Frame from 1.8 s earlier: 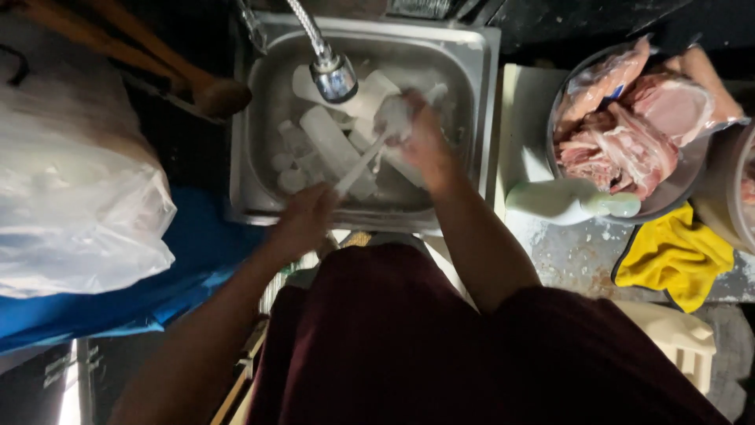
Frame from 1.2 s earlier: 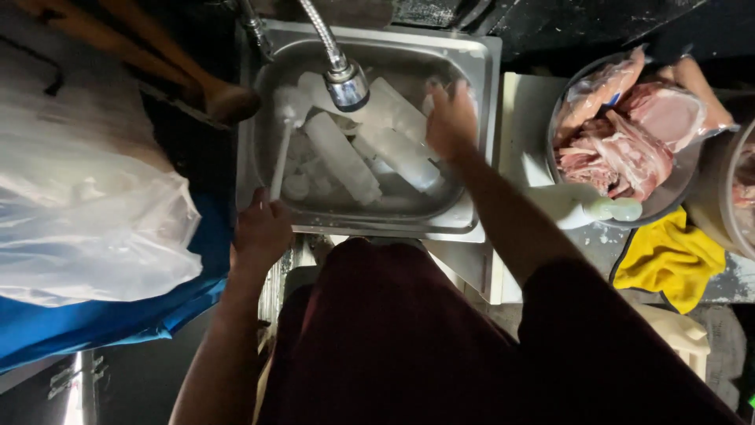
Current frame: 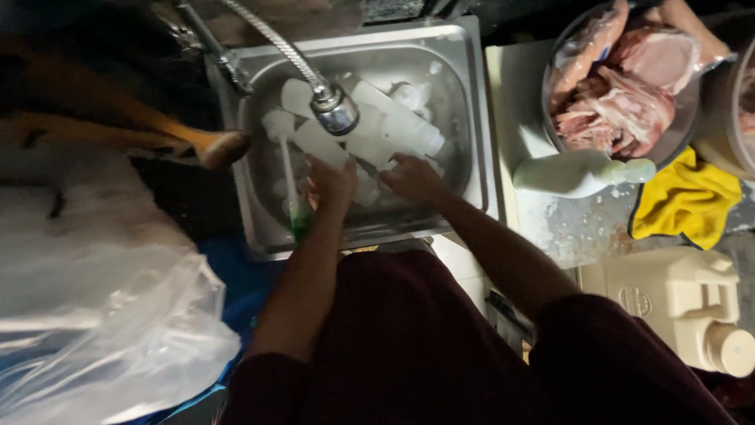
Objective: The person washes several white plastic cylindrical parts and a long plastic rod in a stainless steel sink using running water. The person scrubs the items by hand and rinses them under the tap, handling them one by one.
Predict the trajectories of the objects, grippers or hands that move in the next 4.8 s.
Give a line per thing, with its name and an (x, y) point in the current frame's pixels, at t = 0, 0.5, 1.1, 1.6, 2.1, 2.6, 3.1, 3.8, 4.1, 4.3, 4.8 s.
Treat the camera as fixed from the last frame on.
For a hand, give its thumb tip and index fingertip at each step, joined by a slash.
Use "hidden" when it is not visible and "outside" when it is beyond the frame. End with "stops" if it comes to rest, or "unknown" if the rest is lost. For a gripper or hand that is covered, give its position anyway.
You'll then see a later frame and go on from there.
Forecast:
bottle brush with green handle: (290, 183) (290, 183) (290, 183) (295, 193) (299, 200) (352, 234) (356, 223) (355, 206) (348, 212) (365, 205) (366, 204)
translucent white squeeze bottle: (330, 156) (324, 153) (331, 150) (340, 158) (373, 180) stops
white nozzle cap: hidden (389, 175) (370, 188) (375, 192) (402, 163) (378, 152) (371, 135) (380, 124) (375, 147) (384, 120) (393, 110)
left hand: (354, 163)/(307, 159) (340, 140)/(321, 153) (349, 156)/(279, 146) (333, 152)/(288, 148) (307, 221)/(284, 217) (344, 284)/(329, 246) (344, 238)/(349, 235) (340, 226)/(339, 216) (333, 224)/(329, 209) (360, 220)/(354, 221) (362, 232)/(357, 227)
right hand: (384, 183)/(387, 175) (402, 150)/(384, 166) (384, 166)/(365, 183) (382, 165)/(364, 185) (412, 146)/(399, 158) (388, 121)/(376, 134) (376, 119)/(360, 122) (370, 108)/(360, 123) (370, 115)/(369, 129) (375, 104)/(373, 114) (367, 103)/(375, 104)

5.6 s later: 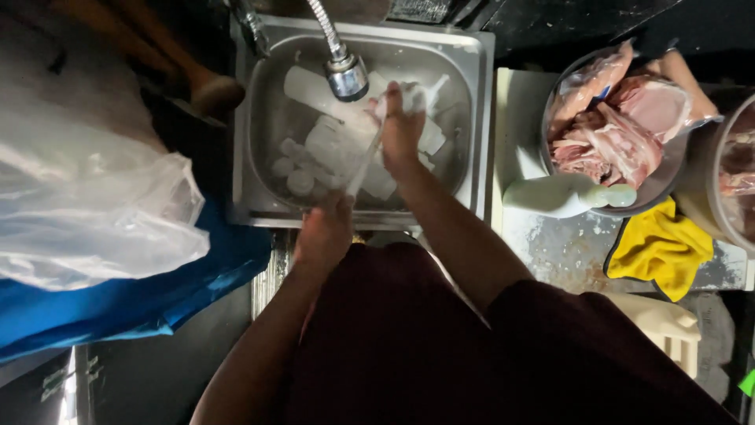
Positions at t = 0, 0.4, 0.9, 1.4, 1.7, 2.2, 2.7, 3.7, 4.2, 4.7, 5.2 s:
bottle brush with green handle: (353, 189) (291, 188) (308, 155) stops
translucent white squeeze bottle: (411, 162) (411, 162) (385, 142) (321, 117) (279, 127) (246, 149) (256, 155) (343, 173) (336, 147) (364, 135) (341, 124)
white nozzle cap: (399, 102) (445, 95) (429, 122) stops
white nozzle cap: hidden hidden hidden hidden hidden hidden hidden (404, 170) (403, 157) (430, 159) (433, 154)
left hand: (345, 209)/(348, 194) (290, 221)/(287, 196) (343, 173)/(341, 148) (342, 128)/(310, 104) (304, 139)/(260, 119) (272, 159)/(225, 143) (280, 168)/(233, 146) (389, 175)/(377, 146) (370, 160)/(374, 134) (338, 169)/(322, 138) (384, 163)/(388, 127)
right hand: (391, 84)/(395, 90) (415, 105)/(445, 99) (386, 159)/(414, 157) (387, 155)/(388, 143) (348, 144)/(358, 133) (327, 119)/(329, 115) (310, 131)/(320, 101) (425, 137)/(411, 146) (420, 147)/(402, 151) (446, 142)/(422, 152) (449, 142)/(436, 152)

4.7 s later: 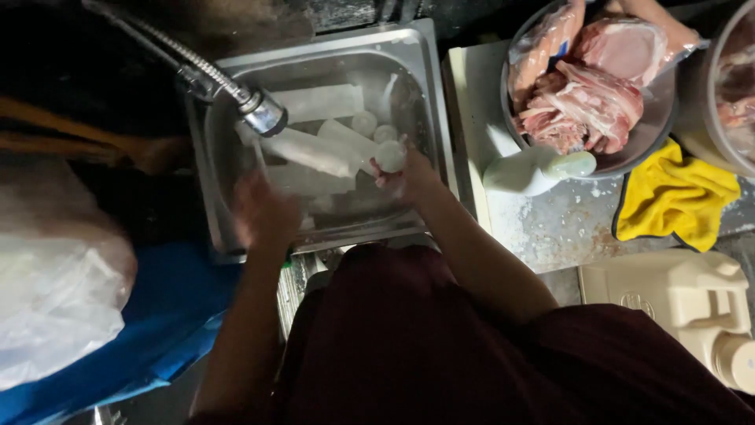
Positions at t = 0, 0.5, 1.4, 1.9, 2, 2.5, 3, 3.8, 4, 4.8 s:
bottle brush with green handle: (264, 175) (264, 175) (264, 175) (264, 175) (264, 175) (264, 175) (264, 175) (238, 207) (259, 240) (311, 202)
translucent white squeeze bottle: (309, 151) (294, 142) (339, 138) (323, 153) (328, 176) (287, 180) (276, 177) (298, 130) stops
white nozzle cap: (390, 156) (392, 150) (356, 100) (405, 123) (405, 128) (388, 145) (371, 163) (373, 147) (360, 139) (355, 120)
left hand: (292, 190)/(266, 165) (345, 171)/(339, 134) (361, 153)/(324, 119) (335, 146)/(301, 130) (335, 155)/(305, 132) (357, 178)/(350, 148) (350, 156)/(343, 149) (251, 239)/(231, 228) (261, 274)/(250, 249) (302, 252)/(300, 214)
right hand: (402, 135)/(381, 151) (404, 135)/(394, 148) (348, 101)/(396, 78) (419, 104)/(398, 117) (422, 110)/(402, 121) (399, 128)/(387, 138) (377, 137)/(361, 148) (378, 126)/(357, 141) (365, 119)/(366, 125) (339, 113)/(343, 114)

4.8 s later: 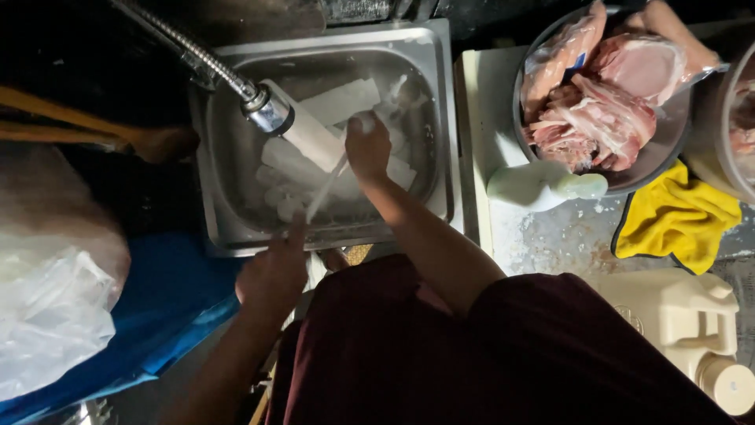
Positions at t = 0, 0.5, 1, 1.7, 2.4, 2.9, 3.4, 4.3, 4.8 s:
bottle brush with green handle: (314, 207) (309, 211) (311, 212) (330, 203) (261, 224) (235, 202) (263, 171) hidden hidden
translucent white squeeze bottle: (389, 168) (389, 168) (389, 168) (389, 168) (389, 168) (389, 168) (389, 168) (323, 159) (301, 173)
white nozzle cap: (363, 124) (354, 133) (360, 141) (368, 102) (390, 101) (385, 130) (385, 130) hidden hidden
left hand: (301, 256)/(302, 218) (295, 247)/(296, 217) (294, 250)/(297, 220) (319, 243)/(315, 213) (255, 266)/(257, 253) (236, 248)/(217, 219) (334, 173)/(336, 163) (348, 169)/(344, 137) (318, 170)/(319, 143)
right hand: (349, 117)/(352, 117) (346, 112)/(348, 117) (346, 121)/(345, 132) (353, 108)/(354, 116) (367, 113)/(380, 94) (267, 215)/(277, 199) (289, 228)/(296, 215) (410, 141)/(396, 146) (391, 144)/(383, 152)

